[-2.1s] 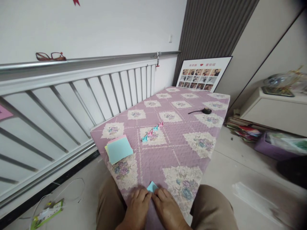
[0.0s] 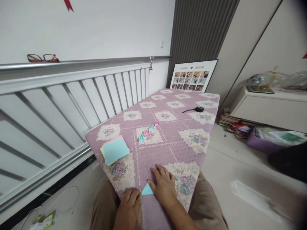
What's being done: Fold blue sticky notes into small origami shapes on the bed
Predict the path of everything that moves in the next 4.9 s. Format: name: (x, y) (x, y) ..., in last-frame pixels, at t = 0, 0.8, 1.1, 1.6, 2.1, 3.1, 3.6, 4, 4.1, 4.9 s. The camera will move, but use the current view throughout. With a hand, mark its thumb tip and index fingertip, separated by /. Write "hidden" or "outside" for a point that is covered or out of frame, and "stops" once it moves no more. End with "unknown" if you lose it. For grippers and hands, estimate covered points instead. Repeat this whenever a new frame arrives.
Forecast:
folded blue paper: (148, 190) (151, 187) (148, 185) (149, 186) (149, 183) (149, 186) (150, 193) (152, 198) (152, 200) (153, 222)
left hand: (135, 205)/(144, 194) (145, 195)/(151, 195) (144, 196)/(151, 195) (143, 192)/(148, 193) (145, 188)/(148, 190) (147, 194)/(147, 186) (145, 197)/(154, 194) (146, 201)/(155, 201) (147, 202)/(154, 203) (148, 229)/(148, 223)
right hand: (152, 180)/(151, 169) (155, 176)/(152, 169) (153, 188)/(150, 192) (154, 191)/(149, 190) (153, 188)/(150, 192) (152, 188)/(152, 192) (153, 189)/(153, 189) (154, 193)/(155, 195) (154, 196)/(154, 198) (154, 228)/outside

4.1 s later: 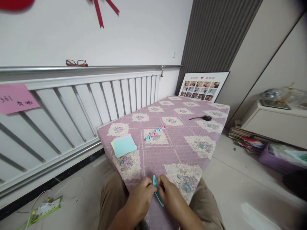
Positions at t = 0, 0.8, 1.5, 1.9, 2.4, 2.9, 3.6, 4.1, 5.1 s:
folded blue paper: (157, 189) (158, 202) (156, 187) (155, 185) (158, 187) (159, 189) (160, 186) (157, 191) (156, 194)
left hand: (152, 190)/(158, 193) (154, 207)/(154, 203) (154, 190)/(150, 177) (159, 193)/(159, 194) (159, 193)/(159, 194) (158, 194)/(156, 200) (157, 193)/(155, 199) (156, 192)/(154, 195) (155, 198)/(155, 199)
right hand: (159, 185)/(159, 187) (159, 204)/(162, 209) (158, 186)/(162, 192) (158, 186)/(160, 194) (160, 181)/(162, 188) (160, 179)/(163, 188) (163, 177)/(164, 185) (158, 182)/(162, 190) (157, 179)/(162, 190)

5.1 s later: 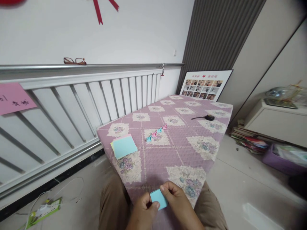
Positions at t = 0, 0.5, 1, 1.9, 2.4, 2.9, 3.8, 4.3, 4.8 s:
folded blue paper: (159, 199) (156, 193) (157, 203) (160, 204) (158, 202) (156, 199) (155, 197) (159, 188) (160, 196)
left hand: (158, 203)/(157, 205) (158, 196)/(158, 197) (157, 193)/(157, 196) (155, 193)/(154, 197) (154, 191)/(153, 196) (152, 189)/(152, 195) (150, 184)/(150, 192) (156, 191)/(154, 199) (156, 198)/(152, 203)
right hand: (160, 184)/(165, 195) (159, 190)/(163, 200) (159, 196)/(163, 205) (165, 195)/(167, 204) (162, 196)/(165, 205) (159, 199)/(165, 209) (156, 202)/(163, 213) (159, 195)/(160, 207) (164, 190)/(164, 197)

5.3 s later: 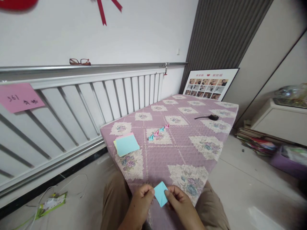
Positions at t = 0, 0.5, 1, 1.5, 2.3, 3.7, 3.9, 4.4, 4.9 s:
folded blue paper: (161, 194) (160, 187) (157, 183) (157, 181) (157, 182) (158, 185) stops
left hand: (153, 189)/(154, 198) (153, 185)/(155, 183) (151, 186)/(152, 179) (158, 194)/(163, 188) (157, 193)/(163, 188) (152, 181)/(154, 183) (152, 182)/(153, 185) (152, 185)/(151, 188) (153, 188)/(151, 190)
right hand: (164, 188)/(167, 198) (164, 184)/(164, 185) (163, 182)/(160, 182) (163, 182)/(157, 176) (161, 180)/(158, 179) (163, 183)/(162, 186) (163, 182)/(162, 188) (163, 186)/(162, 190) (161, 186)/(162, 192)

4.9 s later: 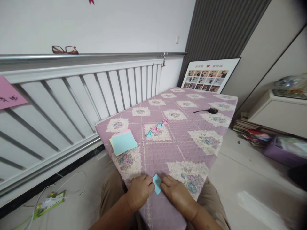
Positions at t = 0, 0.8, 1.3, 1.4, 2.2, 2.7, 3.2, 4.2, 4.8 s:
folded blue paper: (157, 184) (156, 184) (157, 182) (157, 181) (158, 183) (158, 184) (158, 185) (160, 190) (159, 188)
left hand: (152, 187)/(150, 189) (153, 196)/(158, 187) (151, 193)/(155, 187) (151, 193)/(154, 186) (152, 184)/(152, 181) (151, 185)/(152, 179) (153, 186)/(153, 186) (153, 195)/(156, 197) (151, 190)/(153, 195)
right hand: (160, 186)/(161, 191) (164, 192)/(158, 187) (158, 214)/(151, 187) (158, 215)/(151, 187) (161, 186)/(161, 182) (163, 185)/(163, 183) (163, 187)/(160, 180) (167, 194)/(164, 195) (164, 188)/(165, 193)

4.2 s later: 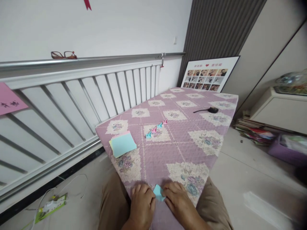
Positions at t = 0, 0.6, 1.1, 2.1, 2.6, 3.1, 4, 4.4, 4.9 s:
left hand: (152, 198)/(155, 200) (150, 193)/(152, 197) (151, 192)/(152, 195) (156, 192)/(160, 191) (156, 193)/(159, 191) (156, 193)/(159, 192) (146, 205)/(154, 196) (151, 199)/(152, 198) (153, 195)/(156, 195)
right hand: (166, 196)/(163, 198) (163, 190)/(165, 195) (162, 189)/(165, 193) (164, 189)/(165, 191) (168, 201)/(163, 192) (161, 209)/(156, 195) (166, 206)/(163, 194) (165, 195)/(165, 195) (165, 194)/(162, 193)

